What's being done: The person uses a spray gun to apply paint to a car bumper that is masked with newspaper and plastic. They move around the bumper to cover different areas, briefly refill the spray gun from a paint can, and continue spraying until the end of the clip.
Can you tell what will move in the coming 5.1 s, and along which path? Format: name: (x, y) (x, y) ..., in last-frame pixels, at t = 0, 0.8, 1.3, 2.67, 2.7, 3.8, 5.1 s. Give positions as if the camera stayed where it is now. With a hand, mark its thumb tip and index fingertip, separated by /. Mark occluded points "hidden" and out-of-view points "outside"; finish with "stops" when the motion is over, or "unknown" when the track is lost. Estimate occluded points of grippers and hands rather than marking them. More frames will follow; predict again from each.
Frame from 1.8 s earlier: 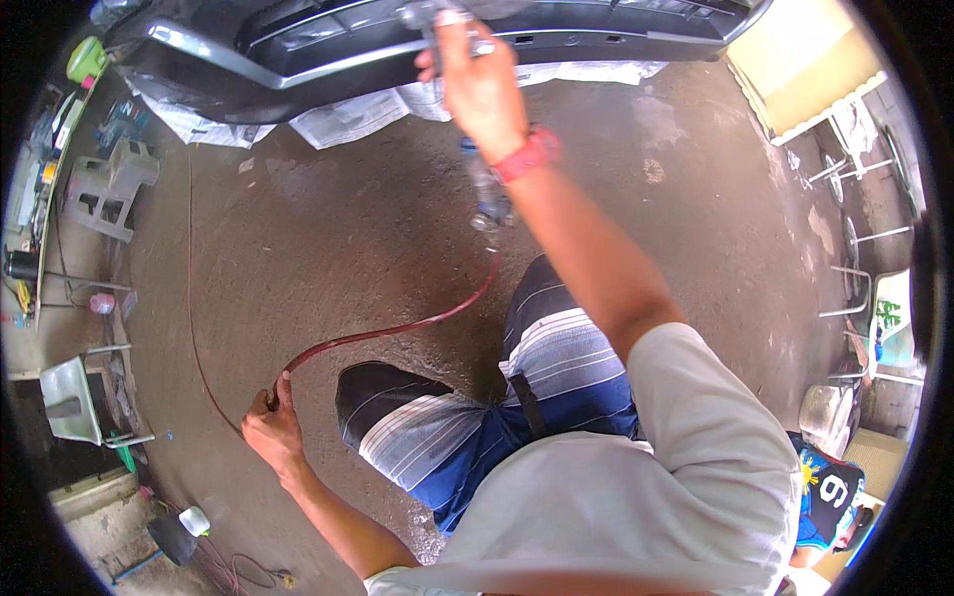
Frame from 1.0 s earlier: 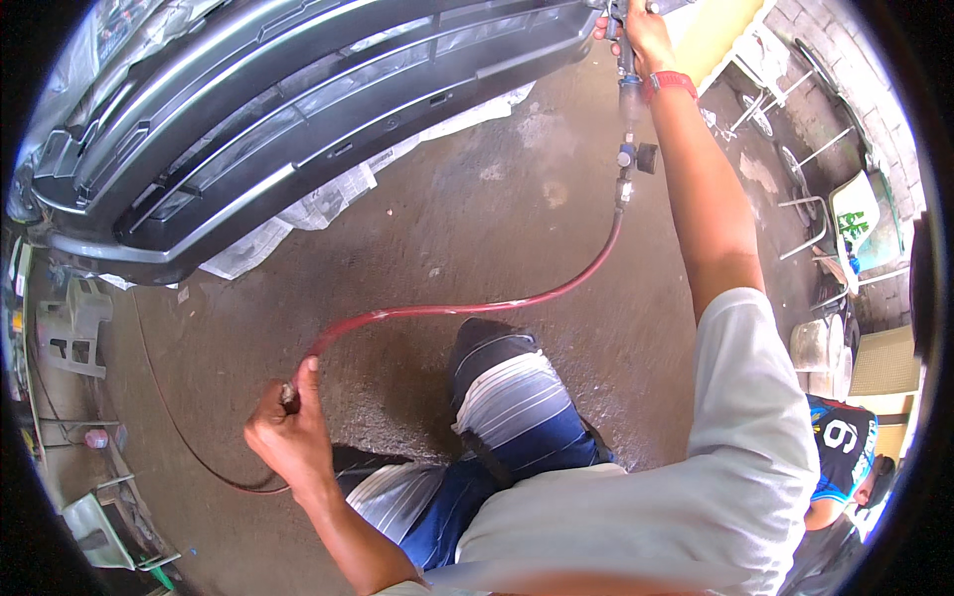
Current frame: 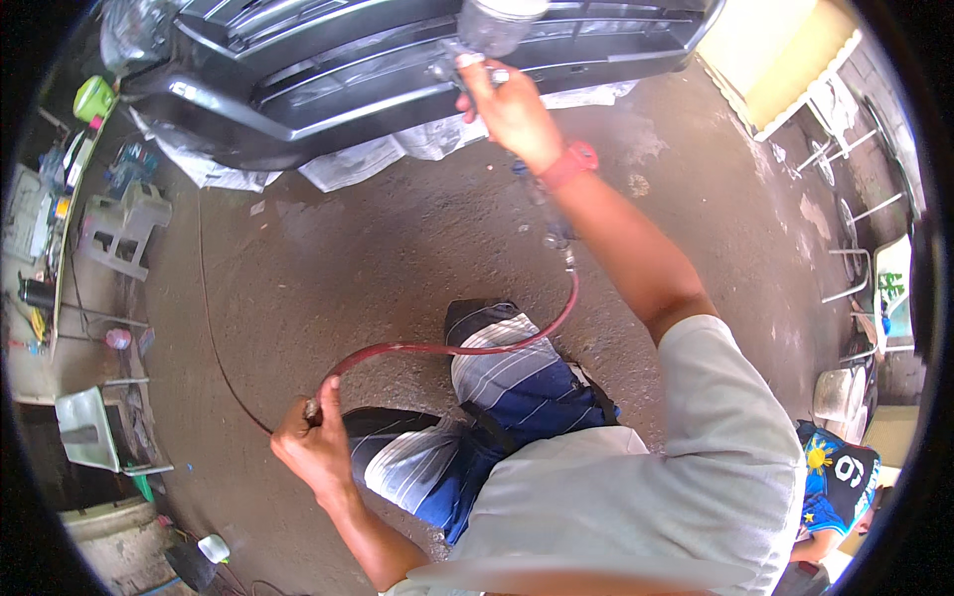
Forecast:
metal paint spray gun: (477, 57) (537, 54) (704, 41) (315, 157) (310, 166) (723, 97) (374, 198)
red air hose: (346, 364) (284, 426) (471, 316) (257, 422) (262, 417) (509, 246) (337, 386)
round white spray cup lid: (510, 4) (583, 7) (737, 20) (339, 95) (334, 107) (765, 96) (403, 157)
left hand: (326, 378)/(318, 426) (251, 454)/(259, 494) (450, 331)/(417, 369) (243, 437)/(243, 461) (245, 436)/(244, 460) (498, 254)/(473, 274) (326, 396)/(316, 421)
right hand: (459, 63)/(459, 79) (528, 36)/(510, 81) (701, 25)/(687, 45) (307, 172)/(315, 167) (299, 187)/(304, 179) (731, 95)/(710, 97) (371, 213)/(367, 199)

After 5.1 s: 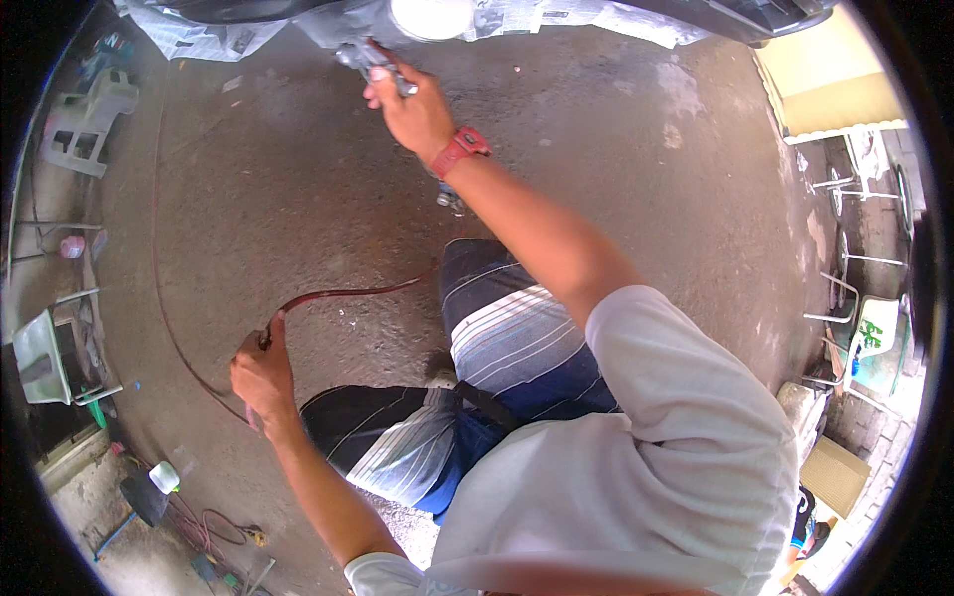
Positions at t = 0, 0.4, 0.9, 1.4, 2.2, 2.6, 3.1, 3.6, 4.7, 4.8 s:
metal paint spray gun: (382, 60) (642, 83) (759, 101) (674, 87) (338, 75) (587, 63) (781, 112) hidden hidden hidden
red air hose: (294, 302) (395, 235) (512, 168) (369, 210) (263, 318) (307, 252) (332, 193) (463, 209) (842, 309) (849, 285)
round white spray cup lid: (434, 15) (720, 100) (806, 128) (733, 117) (395, 41) (663, 90) (823, 162) hidden hidden hidden
left hand: (278, 317)/(265, 348) (372, 249)/(348, 277) (493, 177)/(457, 202) (344, 230)/(322, 278) (249, 339)/(259, 381) (280, 275)/(270, 323) (281, 218)/(264, 278) (365, 268)/(357, 375) (844, 330)/(841, 373) (856, 299)/(846, 345)
right hand: (375, 76)/(371, 61) (652, 85)/(622, 74) (777, 102)/(749, 90) (694, 92)/(662, 77) (333, 84)/(326, 73) (600, 71)/(565, 63) (799, 120)/(775, 107) unknown

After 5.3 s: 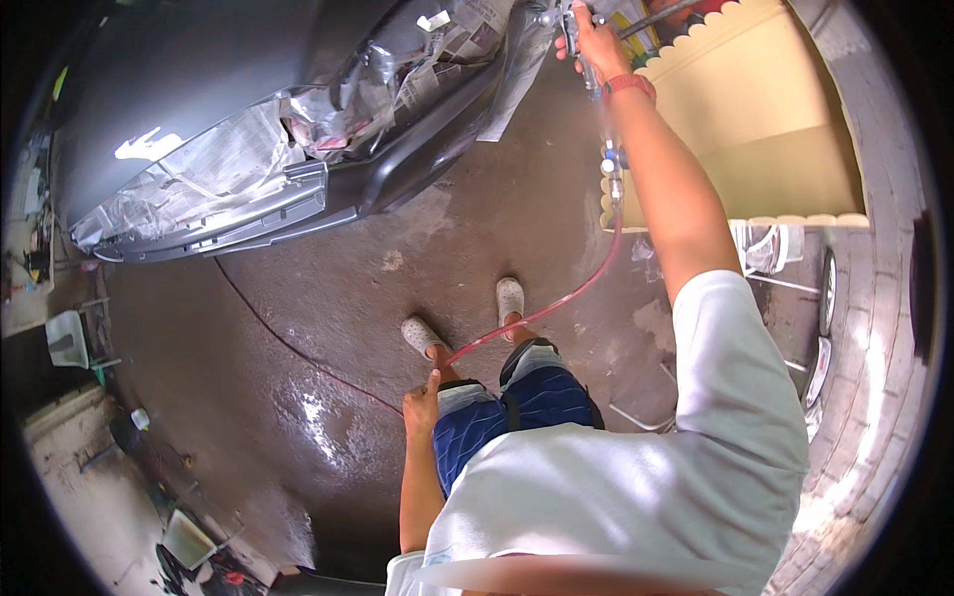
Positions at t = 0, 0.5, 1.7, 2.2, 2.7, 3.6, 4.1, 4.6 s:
metal paint spray gun: (574, 21) (545, 73) (459, 199) (431, 212) (394, 248) (397, 257) (452, 224) (421, 245)
red air hose: (456, 356) (480, 382) (450, 454) (455, 455) (450, 455) (466, 445) (463, 429) (456, 377)
round white spray cup lid: (539, 36) (581, 22) (510, 158) (479, 171) (429, 213) (423, 223) (489, 203) (442, 232)
left hand: (437, 371)/(434, 398) (465, 399)/(462, 418) (443, 471)/(455, 486) (451, 472)/(460, 484) (451, 476)/(458, 488) (463, 464)/(478, 478) (462, 444)/(471, 461) (453, 389)/(456, 407)
right hand: (575, 4)/(564, 27) (540, 65)/(536, 96) (455, 207)/(449, 216) (427, 223)/(428, 231) (387, 261)/(389, 236) (398, 263)/(397, 270) (450, 233)/(447, 235) (413, 259)/(415, 247)

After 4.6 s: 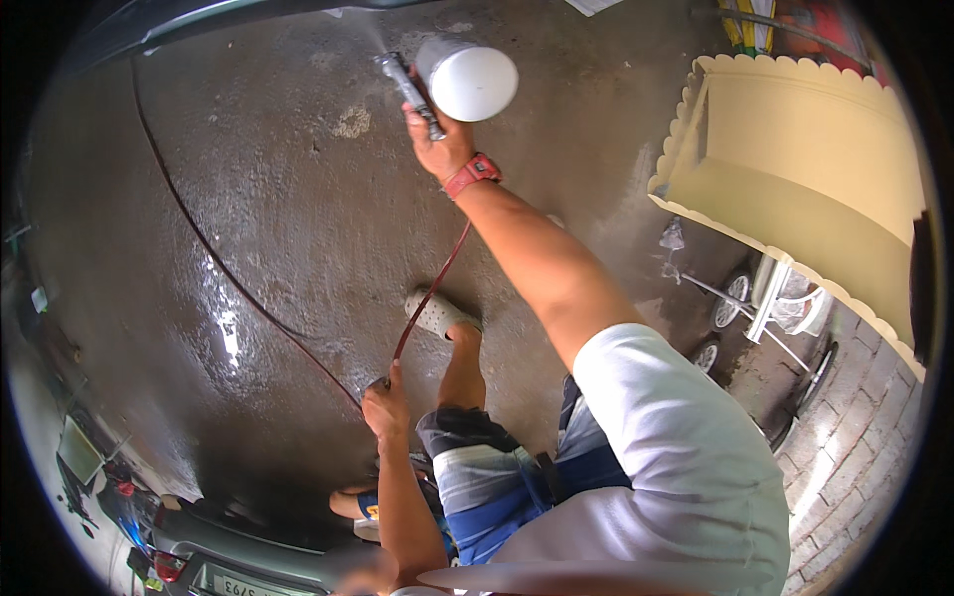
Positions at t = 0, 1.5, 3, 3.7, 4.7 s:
metal paint spray gun: (423, 92) (663, 60) (746, 15) (790, 7) (818, 10)
red air hose: (402, 340) (423, 330) (521, 368) (548, 363) (551, 385)
left hand: (395, 362)/(391, 387) (417, 349)/(403, 383) (518, 391)/(495, 424) (546, 388)/(518, 417) (547, 409)/(514, 433)
right hand: (399, 113)/(409, 93) (670, 45)/(640, 47) (755, 14)/(720, 24) (799, 5)/(766, 5) unknown

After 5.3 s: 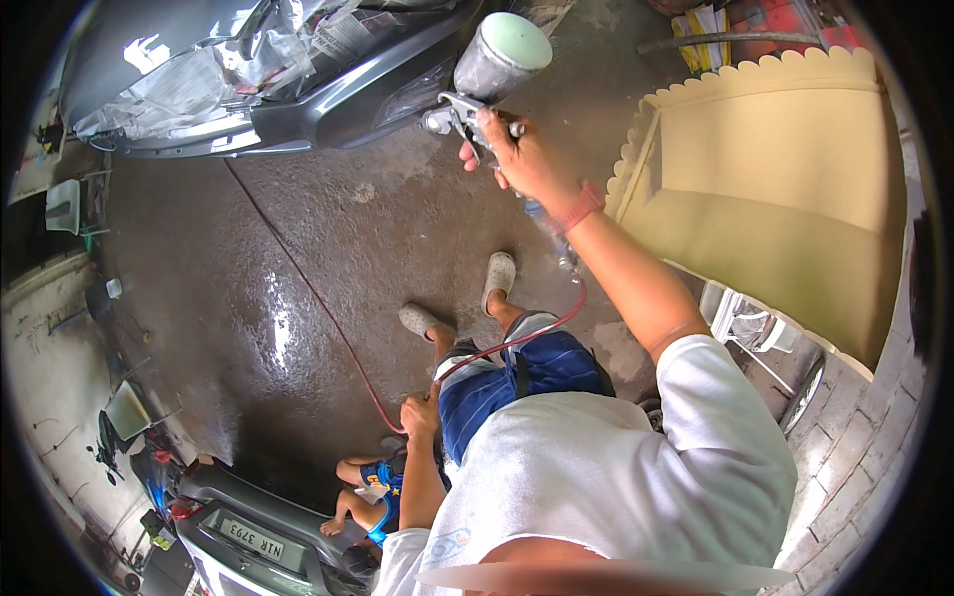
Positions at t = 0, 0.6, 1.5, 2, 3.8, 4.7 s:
metal paint spray gun: (471, 113) outside outside (428, 159) (91, 291) (65, 189)
red air hose: (449, 371) (470, 344) (473, 344) (346, 414) hidden hidden
round white spray cup lid: (516, 42) hidden hidden (504, 120) (48, 275) (49, 141)
left hand: (437, 382)/(427, 400) (463, 355)/(449, 376) (463, 359)/(450, 380) (329, 427)/(321, 434) (91, 304)/(95, 303) (62, 194)/(64, 193)
right hand: (480, 114)/(467, 136) outside/(587, 27) outside (416, 170)/(411, 167) (56, 284)/(48, 278) (48, 147)/(54, 128)

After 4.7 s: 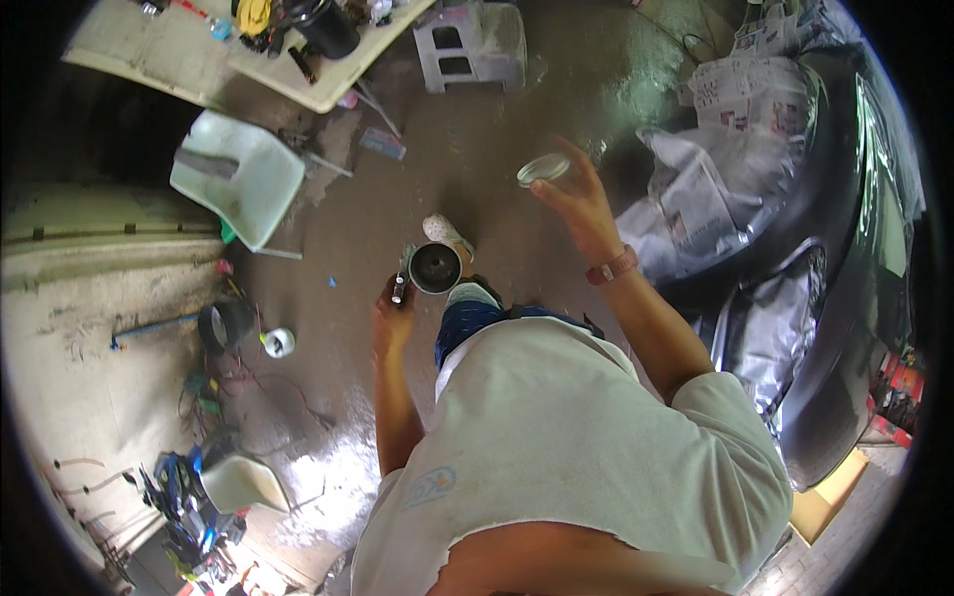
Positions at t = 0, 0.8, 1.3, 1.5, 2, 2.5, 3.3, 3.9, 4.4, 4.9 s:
metal paint spray gun: (419, 274) (392, 79) (434, 30) (430, 16) outside outside outside (406, 21) (405, 54) (474, 18)
round white spray cup lid: (543, 170) outside outside outside outside outside outside outside outside outside
left hand: (410, 283)/(403, 275) (380, 84)/(373, 77) (423, 33)/(414, 34) (424, 19)/(413, 24) outside/(411, 7) outside outside/(426, 1) (406, 20)/(394, 32) (404, 57)/(396, 61) (467, 20)/(463, 22)
right hand: (534, 186)/(556, 140) outside outside outside outside outside outside outside (414, 7)/outside outside

